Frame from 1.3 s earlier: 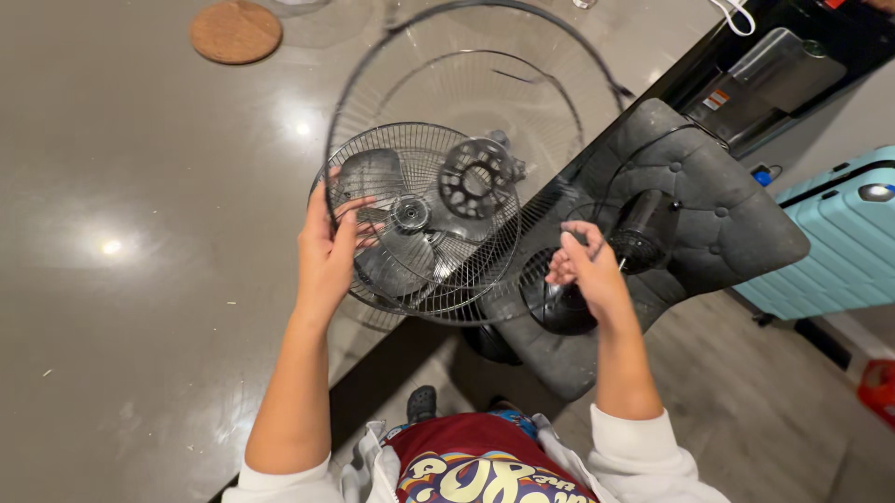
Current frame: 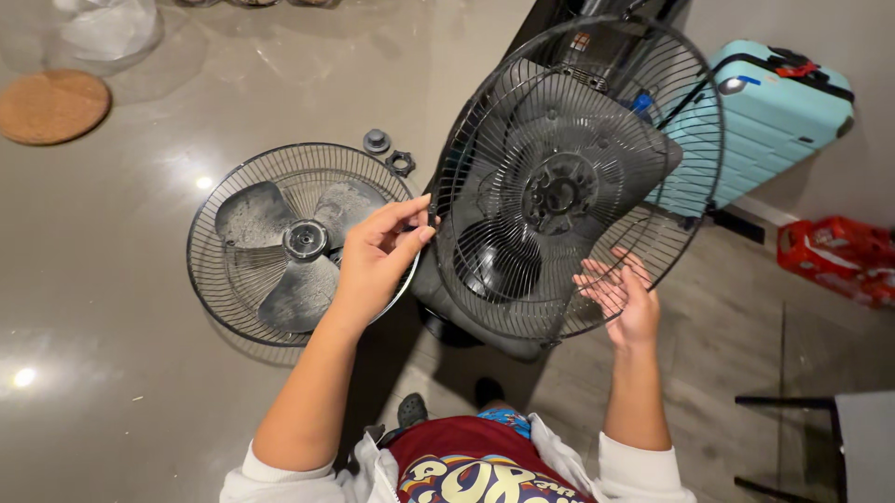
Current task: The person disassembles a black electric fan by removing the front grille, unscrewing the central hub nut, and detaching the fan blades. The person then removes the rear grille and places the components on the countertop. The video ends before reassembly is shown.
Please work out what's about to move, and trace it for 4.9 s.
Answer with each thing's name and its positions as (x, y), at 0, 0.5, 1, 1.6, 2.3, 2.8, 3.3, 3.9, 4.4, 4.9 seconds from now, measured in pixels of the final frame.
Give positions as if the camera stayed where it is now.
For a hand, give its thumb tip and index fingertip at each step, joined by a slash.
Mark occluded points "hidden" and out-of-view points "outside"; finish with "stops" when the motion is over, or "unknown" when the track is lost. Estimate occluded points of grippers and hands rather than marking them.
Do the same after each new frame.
black wire rear fan grille: (566, 187) (574, 208) (578, 212) (613, 211) (567, 246) (533, 249) (530, 248) (516, 224) (511, 217) (509, 209)
left hand: (431, 234)/(431, 198) (485, 230)/(479, 189) (481, 253)/(476, 229) (474, 241)/(472, 219) (463, 273)/(468, 269) (449, 294)/(451, 292) (446, 288)/(447, 287) (436, 267)/(436, 264) (434, 257)/(434, 256) (444, 253)/(432, 245)
right hand: (627, 269)/(614, 252) (602, 291)/(593, 276) (602, 298)/(596, 281) (690, 284)/(680, 271) (684, 230)/(669, 222) (633, 220)/(626, 210) (628, 223)/(621, 215) (608, 198)/(599, 190) (602, 194)/(596, 181) (604, 196)/(595, 174)

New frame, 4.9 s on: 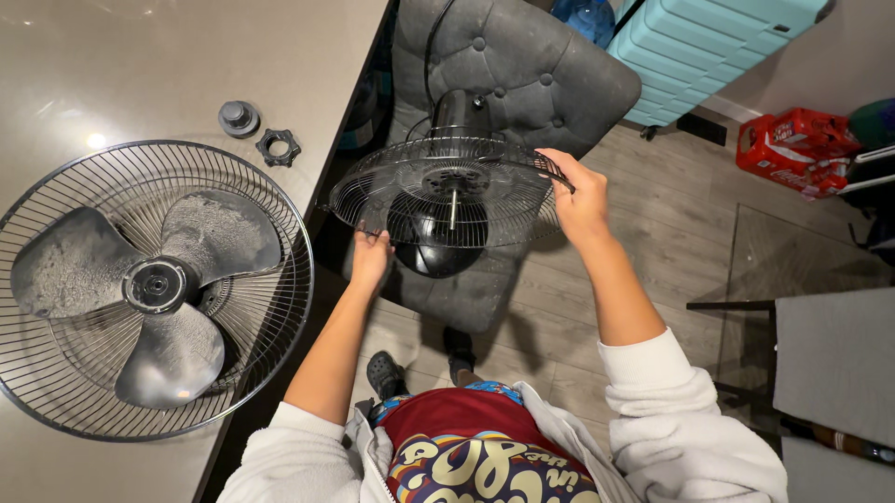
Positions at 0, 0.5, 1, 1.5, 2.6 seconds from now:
black wire rear fan grille: (450, 186) (446, 169) (439, 168) (430, 176) (433, 194)
left hand: (385, 234)/(371, 224) (392, 234)/(364, 221) (441, 219)/(434, 213) (434, 212)/(427, 216) (439, 229)/(410, 190)
right hand: (557, 176)/(544, 150) (554, 141)/(545, 128) (545, 136)/(538, 123) (536, 145)/(526, 129) (546, 178)/(535, 159)

